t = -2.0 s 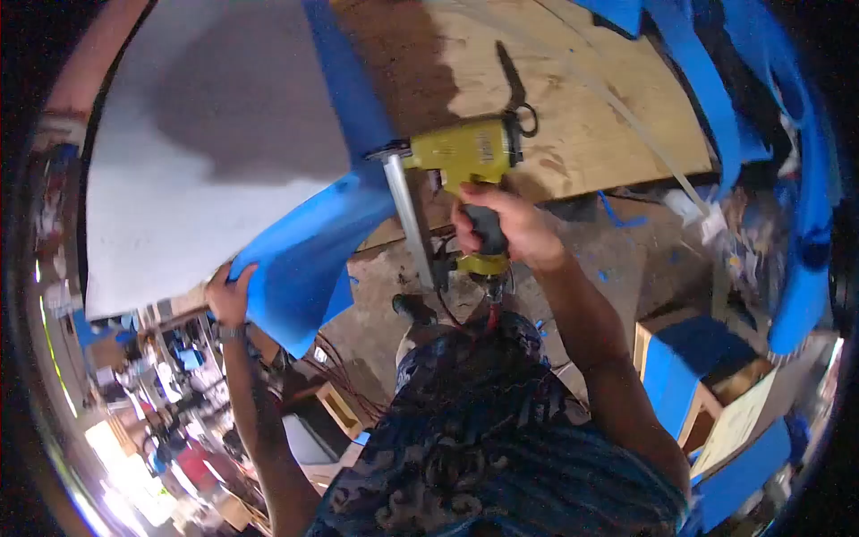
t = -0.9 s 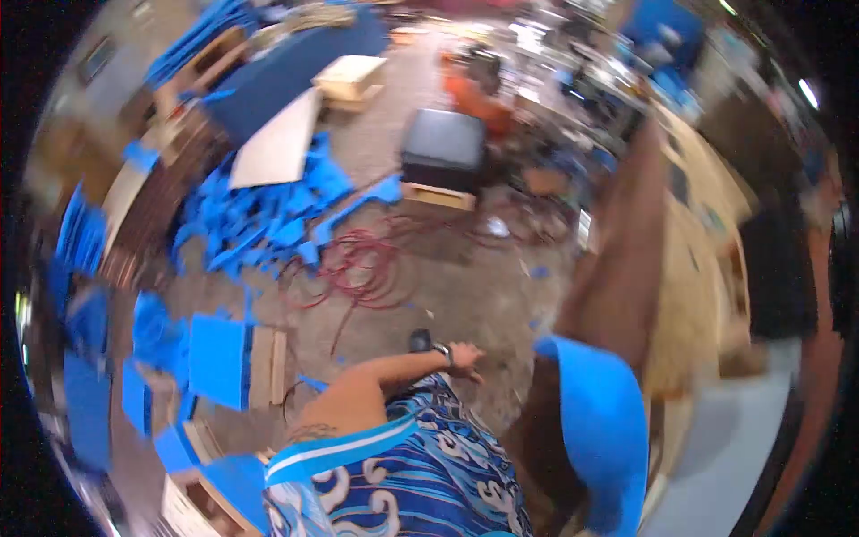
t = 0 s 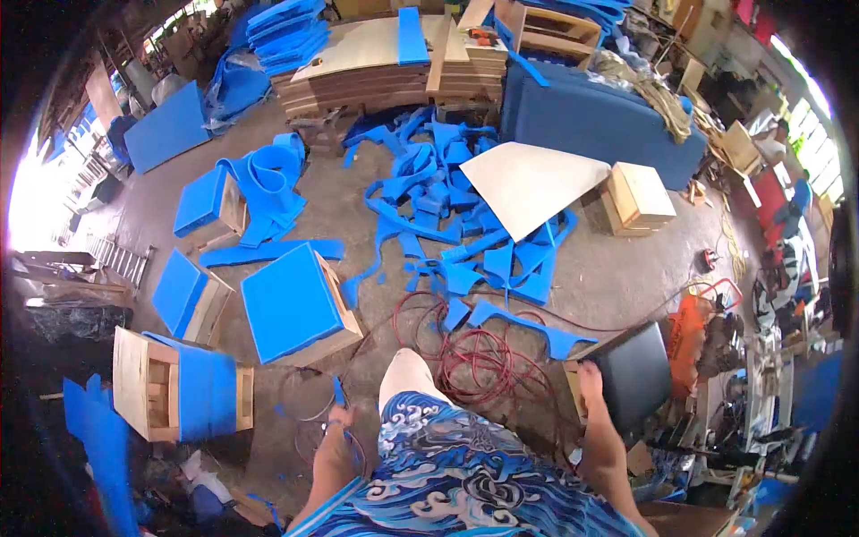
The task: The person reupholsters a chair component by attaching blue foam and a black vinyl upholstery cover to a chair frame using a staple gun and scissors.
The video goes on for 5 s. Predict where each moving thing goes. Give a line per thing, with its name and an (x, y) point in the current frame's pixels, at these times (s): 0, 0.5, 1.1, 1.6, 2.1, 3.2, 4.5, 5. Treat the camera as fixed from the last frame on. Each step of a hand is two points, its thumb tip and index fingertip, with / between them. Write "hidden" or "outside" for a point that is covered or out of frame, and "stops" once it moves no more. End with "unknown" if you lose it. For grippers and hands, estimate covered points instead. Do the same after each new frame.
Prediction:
orange nail gun: (482, 34) (482, 34) (482, 34) (482, 34) (481, 29) (232, 344) outside hidden
left hand: (357, 404)/(351, 408) (316, 249)/(315, 253) (360, 192)/(358, 197) (396, 176)/(393, 189) (406, 158)/(406, 172) (266, 333)/(268, 350) unknown
right hand: (579, 368)/(580, 366) (499, 273)/(498, 274) (478, 85)/(485, 87) (475, 42)/(480, 36) (485, 37)/(485, 33) (247, 318)/(251, 334) outside unknown

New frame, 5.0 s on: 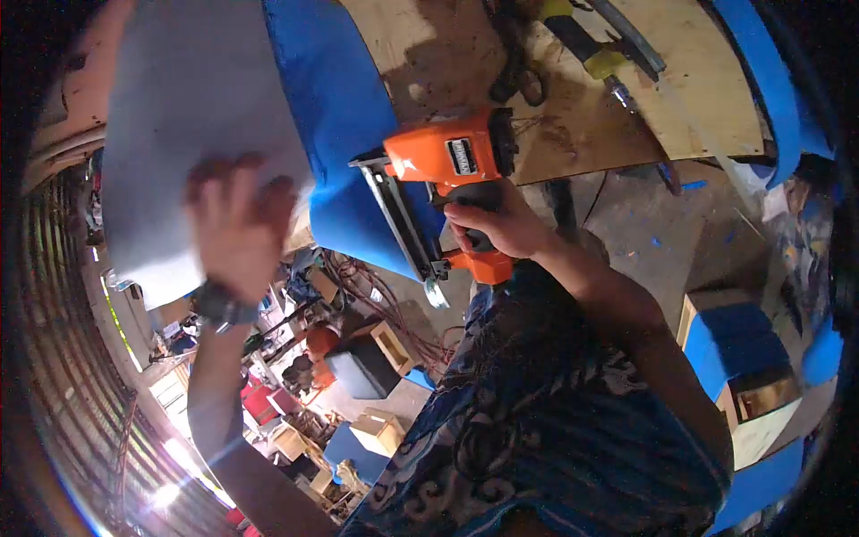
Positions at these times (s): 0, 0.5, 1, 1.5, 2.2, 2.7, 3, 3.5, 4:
orange nail gun: (446, 166) (426, 152) (409, 169) (429, 154) (396, 171) (463, 154) (470, 156) (444, 176) (403, 173)
wooden chair frame with grey and black cover: (201, 121) (199, 140) (200, 150) (198, 155) (199, 156) (193, 145) stops
left hand: (279, 197)/(275, 180) (135, 214)/(128, 207) (131, 217)/(126, 209) (128, 221)/(125, 210) (127, 220)/(125, 207) (305, 200)/(315, 177) (306, 205)/(313, 185) (312, 208)/(314, 194) (306, 208)/(305, 202)
right hand: (448, 207)/(447, 210) (432, 197)/(440, 205) (420, 215)/(422, 214) (420, 205)/(429, 211) (406, 211)/(410, 212) (462, 192)/(468, 206) (472, 203)/(475, 202) (448, 223)/(452, 227) (408, 223)/(407, 206)

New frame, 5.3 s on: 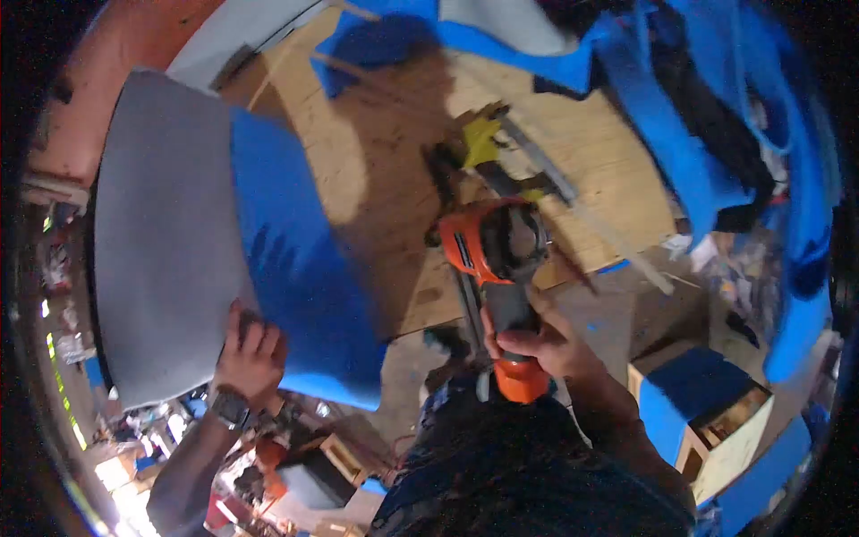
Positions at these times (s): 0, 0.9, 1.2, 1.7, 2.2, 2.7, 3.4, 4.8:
yellow pneumatic staple gun: (489, 148) (489, 148) (484, 142) (420, 432) (331, 399) (326, 387) (315, 387) (306, 397)
orange nail gun: (494, 255) (539, 218) stops
blue foam sheet: (306, 268) (320, 362) (347, 361) (306, 393) (253, 359) (253, 355) (252, 356) (245, 357)
left hand: (273, 359)/(274, 342) (285, 398)/(248, 384) (319, 408)/(309, 385) (278, 424)/(266, 409) (213, 381)/(203, 377) (213, 375)/(203, 369) (213, 377)/(203, 371) (204, 375)/(196, 371)
right hand: (499, 341)/(494, 294) (468, 208)/(471, 144) (494, 182)/(495, 133) (410, 439)/(418, 431) (315, 408)/(320, 400) (306, 395)/(315, 386) (295, 390)/(301, 383) (291, 398)/(289, 391)

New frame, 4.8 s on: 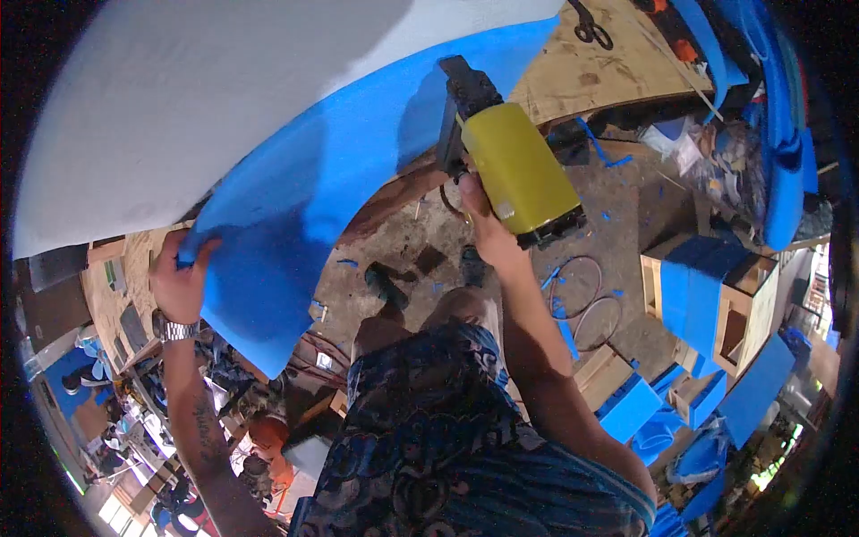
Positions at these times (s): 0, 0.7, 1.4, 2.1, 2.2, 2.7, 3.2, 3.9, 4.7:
yellow pneumatic staple gun: (513, 164) (479, 175) (450, 171) (423, 180) (424, 180) (403, 190) (378, 219) (353, 221) (357, 251)
blue foam sheet: (295, 195) (285, 201) (275, 204) (258, 221) (257, 222) (251, 224) (245, 228) (242, 229) (233, 240)
left hand: (207, 243)/(189, 239) (203, 240)/(186, 235) (206, 235)/(185, 228) (196, 258)/(180, 252) (193, 255)/(178, 249) (195, 252)/(178, 245) (196, 252)/(177, 245) (196, 253)/(180, 240) (182, 253)/(169, 250)
right hand: (460, 191)/(460, 173) (429, 200)/(425, 184) (401, 202)/(401, 182) (374, 208)/(377, 193) (374, 211)/(378, 195) (361, 230)/(356, 209) (333, 238)/(343, 213) (320, 230)/(331, 213) (330, 262)/(333, 246)

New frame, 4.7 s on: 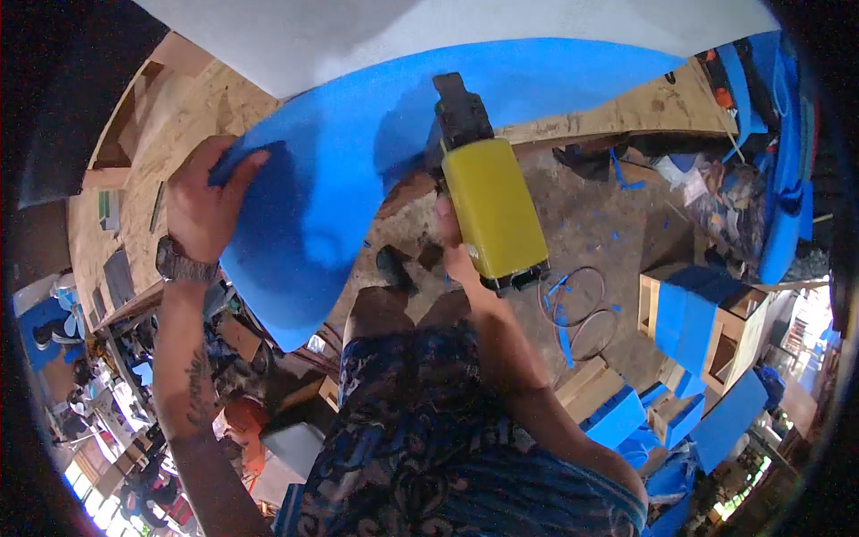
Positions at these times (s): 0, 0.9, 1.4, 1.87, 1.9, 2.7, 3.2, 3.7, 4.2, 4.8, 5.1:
yellow pneumatic staple gun: (491, 201) (459, 181) (450, 207) (424, 217) (418, 219) (379, 207) (366, 221) (522, 276) (741, 194) (694, 58) (687, 71)
blue foam sheet: (342, 154) (328, 154) (320, 165) (309, 169) (307, 170) (295, 179) (289, 184) (342, 188) (415, 126) (381, 149) (351, 152)
left hand: (258, 155)/(237, 148) (253, 154)/(233, 140) (255, 171)/(236, 150) (247, 159)/(230, 134) (247, 158)/(229, 133) (246, 149)/(227, 125) (247, 143)/(227, 119) (270, 136)/(244, 116) (279, 110)/(266, 99) (301, 114)/(271, 119) (285, 146)/(242, 146)
right hand: (450, 209)/(451, 194) (413, 187)/(422, 172) (409, 209)/(419, 192) (385, 209)/(393, 193) (380, 211)/(387, 195) (346, 212)/(353, 195) (332, 222)/(337, 202) (464, 304)/(469, 276) (720, 205)/(724, 202) (685, 84)/(707, 65) (672, 82)/(686, 66)

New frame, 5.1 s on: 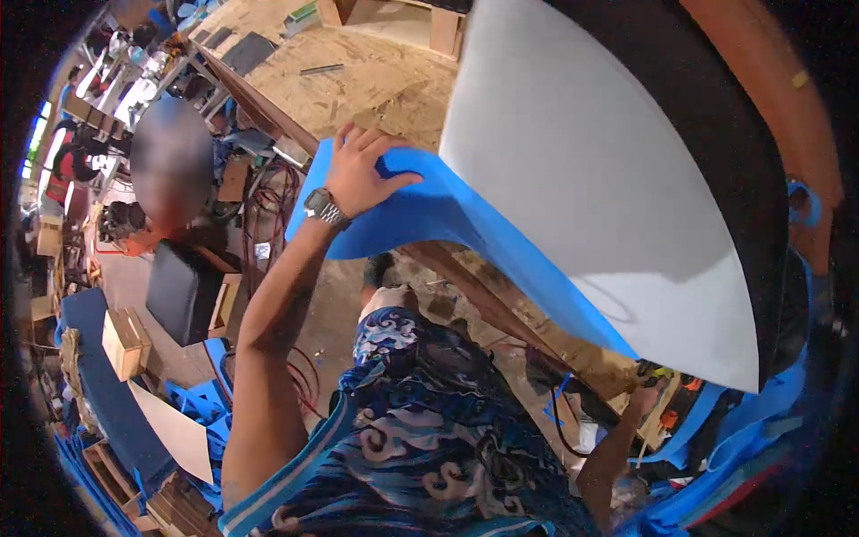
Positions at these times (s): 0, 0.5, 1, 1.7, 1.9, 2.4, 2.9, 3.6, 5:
yellow pneumatic staple gun: (658, 377) hidden hidden hidden (658, 385) (658, 385) (658, 385) (663, 379) (564, 409)
wooden chair frame with grey and black cover: (611, 188) (611, 188) (612, 159) (649, 168) (615, 184) (590, 217) (577, 227) stops
blue foam sheet: (429, 208) (349, 209) (332, 177) (363, 209) (363, 209) (363, 209) (483, 315) (486, 290) (486, 276)
left hand: (414, 175)/(403, 150) (390, 176)/(403, 159) (318, 99)/(346, 75) outside/(581, 13) outside/(508, 11) (478, 340)/(475, 305) (510, 362)/(498, 333) (528, 338)/(523, 319) (545, 324)/(533, 316)
right hand: (641, 375)/(662, 375) (641, 394)/(667, 408) (669, 372)/(691, 395) (657, 339)/(671, 341) (679, 340)/(688, 329) (604, 376)/(599, 362) (504, 364)/(529, 355) (637, 385)/(663, 386) (543, 403)/(554, 401)

